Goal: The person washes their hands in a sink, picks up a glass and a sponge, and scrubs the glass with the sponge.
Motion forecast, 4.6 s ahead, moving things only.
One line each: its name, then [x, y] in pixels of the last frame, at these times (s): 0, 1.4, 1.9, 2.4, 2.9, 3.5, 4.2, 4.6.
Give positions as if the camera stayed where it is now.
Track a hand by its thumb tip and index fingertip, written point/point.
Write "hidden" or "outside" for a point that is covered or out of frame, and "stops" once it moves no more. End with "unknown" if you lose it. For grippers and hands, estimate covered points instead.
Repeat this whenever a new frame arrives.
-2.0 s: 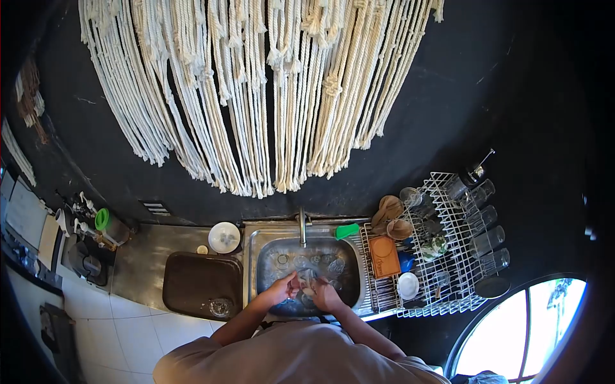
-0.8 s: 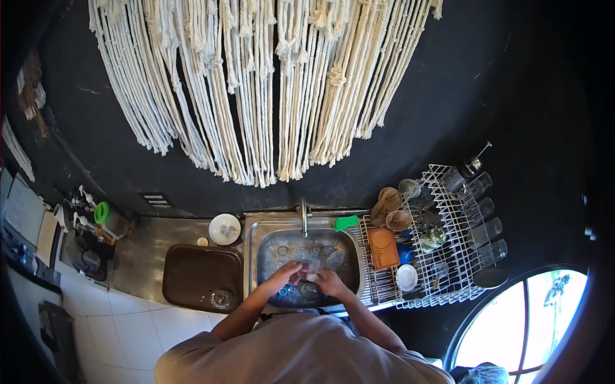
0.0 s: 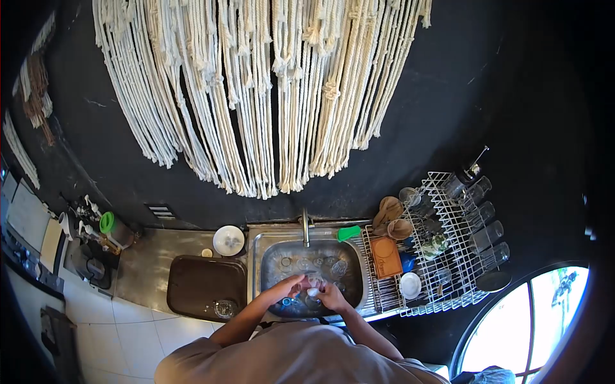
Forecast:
right hand: [312, 295]/[310, 289] [311, 290]/[309, 279] [309, 290]/[305, 283] [308, 285]/[306, 276] [309, 290]/[307, 278] [308, 283]/[313, 281] [309, 291]/[304, 286] [312, 289]/[308, 285]

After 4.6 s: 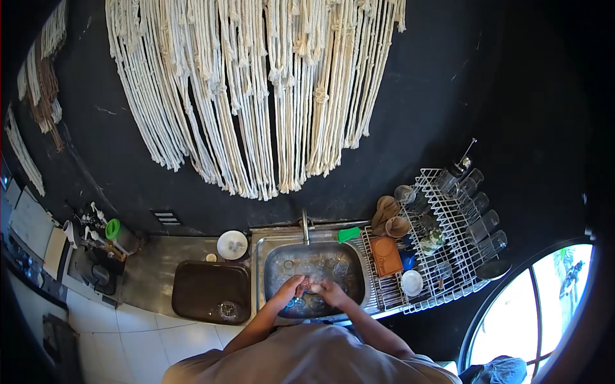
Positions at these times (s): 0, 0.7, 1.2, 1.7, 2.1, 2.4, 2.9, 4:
clear drinking glass: [311, 284] [315, 282] [314, 284] [314, 285] [328, 286] [345, 287] [342, 286] [313, 284]
small pale sponge: [316, 288] [316, 290] [316, 291] [321, 293] [333, 291] [355, 293] [359, 286] [317, 289]
left hand: [300, 276]/[306, 282] [299, 275]/[307, 280] [303, 282]/[306, 279] [302, 276]/[313, 287] [318, 279]/[324, 284] [335, 279]/[345, 294] [327, 278]/[338, 288] [297, 273]/[305, 282]
right hand: [314, 287]/[310, 283] [314, 292]/[312, 285] [315, 292]/[310, 284] [320, 294]/[322, 283] [331, 294]/[329, 286] [354, 296]/[350, 286] [356, 291]/[358, 277] [314, 289]/[315, 279]

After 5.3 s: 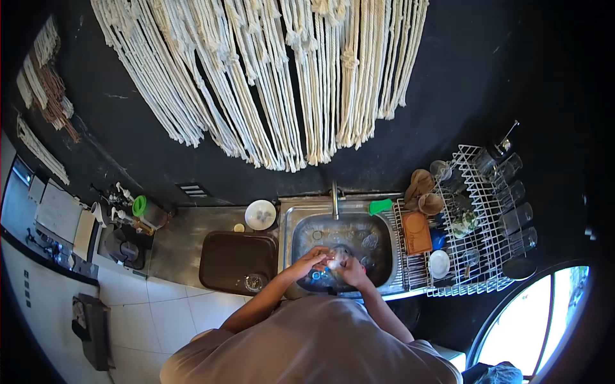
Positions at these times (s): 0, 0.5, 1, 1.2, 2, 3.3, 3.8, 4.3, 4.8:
clear drinking glass: [334, 257] [350, 259] [343, 258] [337, 255] [340, 254] [346, 246] [345, 250] [345, 256] [350, 262]
small pale sponge: [333, 265] [353, 267] [351, 264] [345, 261] [346, 257] [347, 253] [347, 256] [348, 262] [355, 271]
left hand: [323, 253]/[328, 249] [341, 253]/[346, 254] [330, 246]/[340, 262] [326, 243]/[333, 258] [326, 243]/[335, 250] [333, 236]/[342, 247] [331, 241]/[338, 243] [335, 247]/[340, 253] [338, 252]/[348, 263]
right hand: [335, 269]/[334, 264] [350, 270]/[348, 262] [348, 265]/[351, 253] [345, 263]/[346, 249] [344, 257]/[341, 250] [344, 253]/[346, 249] [344, 257]/[340, 251] [347, 264]/[343, 255] [352, 270]/[349, 258]

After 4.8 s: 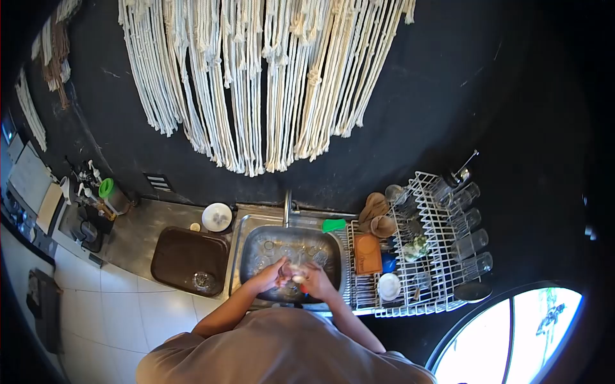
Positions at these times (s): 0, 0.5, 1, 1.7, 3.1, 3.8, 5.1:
clear drinking glass: [295, 271] [304, 283] [297, 275] [281, 273] [284, 258] [288, 258] [295, 253]
small pale sponge: [299, 278] [307, 291] [311, 280] [289, 275] [288, 271] [298, 268] [297, 264]
left hand: [284, 259]/[293, 271] [297, 272]/[303, 282] [282, 269]/[288, 273] [269, 264]/[276, 263] [272, 249]/[275, 261] [276, 244]/[283, 256] [283, 245]/[285, 259]
right hand: [296, 277]/[294, 266] [306, 291]/[307, 279] [310, 279]/[307, 268] [284, 278]/[284, 272] [286, 272]/[286, 262] [294, 268]/[297, 259] [295, 266]/[298, 257]

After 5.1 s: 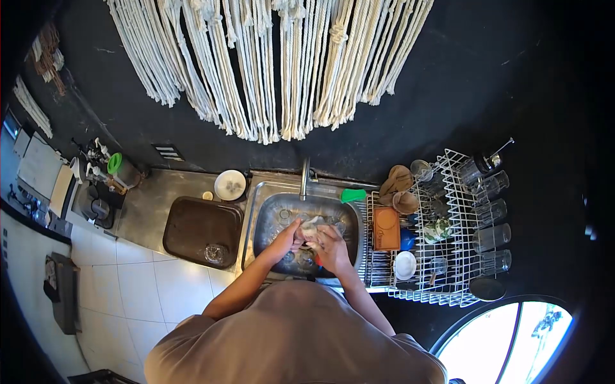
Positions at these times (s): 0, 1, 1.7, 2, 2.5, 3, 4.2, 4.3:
left hand: [299, 221]/[301, 236] [300, 217]/[305, 226] [304, 220]/[307, 217] [305, 234]/[306, 221] [306, 243]/[305, 233] [303, 227]/[306, 226] [295, 220]/[301, 225] [298, 225]/[304, 219]
right hand: [311, 245]/[314, 235] [314, 232]/[315, 222] [312, 233]/[313, 221] [313, 239]/[310, 230] [309, 252]/[309, 244] [310, 245]/[310, 232] [309, 238]/[309, 226] [308, 238]/[305, 230]

